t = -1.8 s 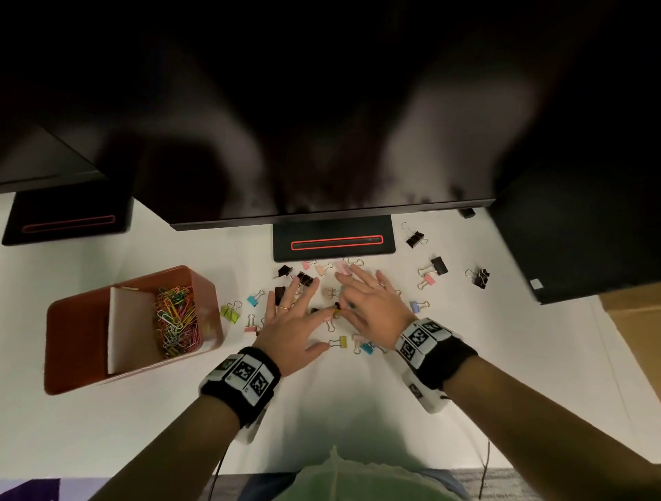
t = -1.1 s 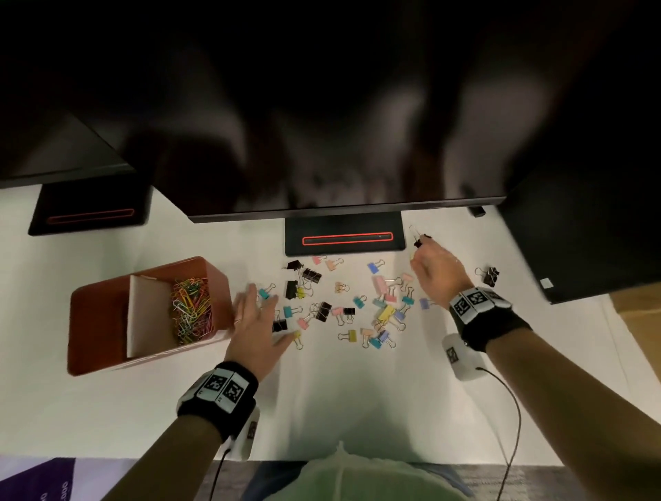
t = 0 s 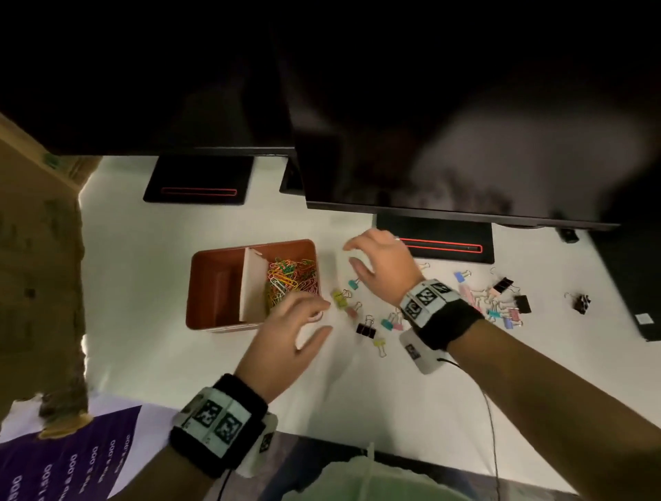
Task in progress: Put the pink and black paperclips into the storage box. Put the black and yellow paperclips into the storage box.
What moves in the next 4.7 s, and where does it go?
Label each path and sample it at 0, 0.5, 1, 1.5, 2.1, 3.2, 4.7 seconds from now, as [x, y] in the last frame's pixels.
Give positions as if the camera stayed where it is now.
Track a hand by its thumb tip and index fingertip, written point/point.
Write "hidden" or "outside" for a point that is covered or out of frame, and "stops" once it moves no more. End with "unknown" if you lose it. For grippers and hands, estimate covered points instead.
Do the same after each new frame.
black binder clip: [366, 331] [366, 331] [366, 331] [366, 388] [277, 326] hidden hidden
black binder clip: [381, 289] [381, 292] [411, 283] [418, 290] [308, 285] hidden hidden
black binder clip: [417, 312] [417, 312] [417, 312] [417, 312] [417, 312] [417, 312] [427, 288]
teal binder clip: [353, 284] [353, 284] [353, 284] [353, 284] hidden hidden [374, 299]
left hand: [329, 327]/[331, 307] [359, 317]/[364, 304] [368, 324]/[371, 319] [387, 408]/[377, 373] [294, 343]/[291, 323] [399, 340]/[388, 296] [389, 302]/[390, 301]
right hand: [350, 259]/[343, 248] [382, 303]/[374, 284] [411, 291]/[404, 274] [417, 302]/[410, 283] [307, 301]/[300, 280] [413, 329]/[409, 289] [419, 299]/[415, 286]

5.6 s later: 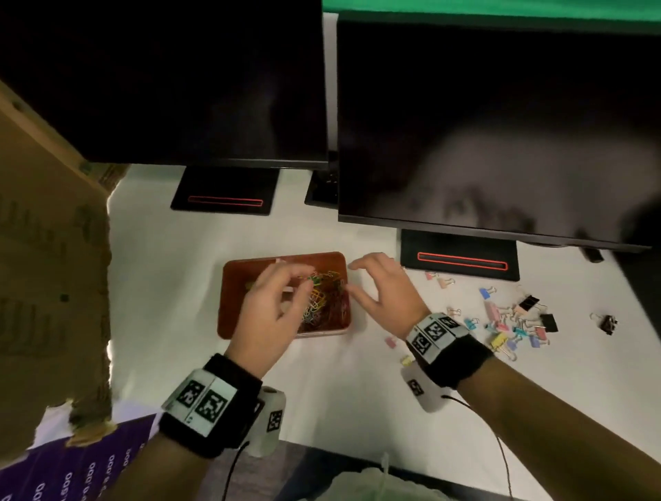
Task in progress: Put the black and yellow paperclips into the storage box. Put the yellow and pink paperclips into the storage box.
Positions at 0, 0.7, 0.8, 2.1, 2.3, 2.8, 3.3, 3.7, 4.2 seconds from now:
yellow binder clip: hidden [409, 362] [409, 359] hidden hidden [255, 301] hidden hidden hidden
pink and yellow binder clips: [450, 351] [450, 351] [450, 351] [437, 341] [439, 340] [280, 299] hidden hidden hidden
left hand: [306, 281]/[313, 271] [426, 379]/[425, 318] [425, 374]/[423, 320] [404, 332]/[404, 331] [410, 334]/[407, 332] [251, 284]/[255, 287] [323, 293]/[332, 282] [445, 359]/[461, 333] [433, 346]/[435, 343]
right hand: [346, 287]/[348, 269] [445, 314]/[434, 286] [451, 325]/[441, 292] [442, 322]/[438, 320] [443, 319]/[438, 318] [278, 306]/[274, 301] [357, 310]/[354, 287] [478, 357]/[473, 319] [471, 336]/[465, 333]

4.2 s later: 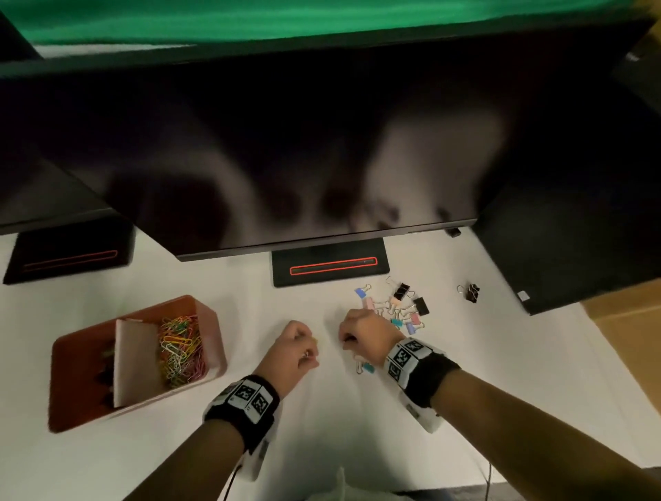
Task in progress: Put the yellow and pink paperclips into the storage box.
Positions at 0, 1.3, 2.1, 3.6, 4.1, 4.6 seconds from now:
blue binder clip: [360, 292] [240, 321] hidden hidden hidden hidden
yellow binder clip: hidden hidden hidden [386, 331] [186, 360] [15, 394]
left hand: [314, 362]/[315, 358] [193, 362]/[186, 358] [191, 357]/[196, 342] [336, 351]/[338, 342] [159, 365]/[159, 350] [51, 390]/[59, 356]
right hand: [346, 342]/[342, 339] [239, 329]/[233, 323] [250, 345]/[249, 319] [380, 342]/[369, 327] [222, 358]/[203, 342] [62, 379]/[62, 346]

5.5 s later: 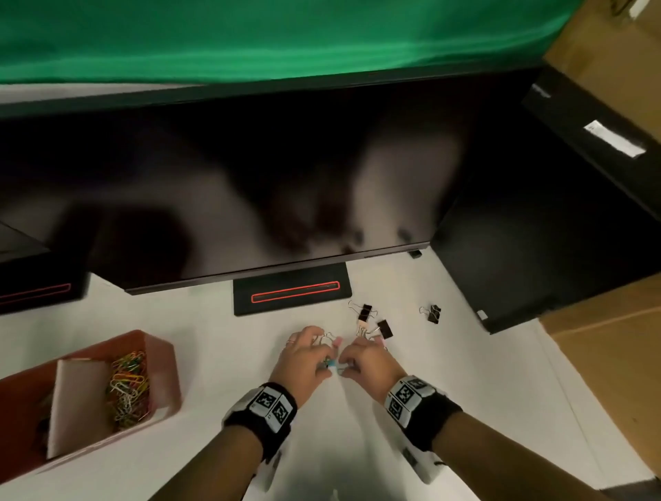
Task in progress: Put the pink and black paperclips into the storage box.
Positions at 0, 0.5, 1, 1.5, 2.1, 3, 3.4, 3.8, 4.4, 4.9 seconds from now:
black binder clip: [433, 313] [433, 313] [433, 313] [433, 313] [433, 313] [432, 320] [431, 323] [400, 329] [402, 332] [374, 352]
black binder clip: [365, 312] [365, 312] [365, 312] [365, 312] [365, 312] [365, 312] [366, 310] [344, 321] [327, 343] [295, 357]
teal and pink binder clips: [329, 362] [304, 366] [290, 373] [253, 382] outside hidden hidden hidden hidden hidden
left hand: [331, 369]/[335, 357] [307, 373]/[306, 368] [286, 380]/[289, 377] [246, 382]/[246, 376] outside [325, 340]/[323, 304] [365, 346]/[384, 313] [356, 343]/[358, 338] [330, 349]/[336, 340] [302, 366]/[310, 360]
right hand: [343, 371]/[338, 359] [335, 347]/[324, 336] [330, 367]/[324, 363] [261, 398]/[255, 377] outside [391, 328]/[403, 291] [429, 329]/[416, 316] [399, 333]/[377, 316] [396, 337]/[389, 327] [367, 359]/[361, 348]

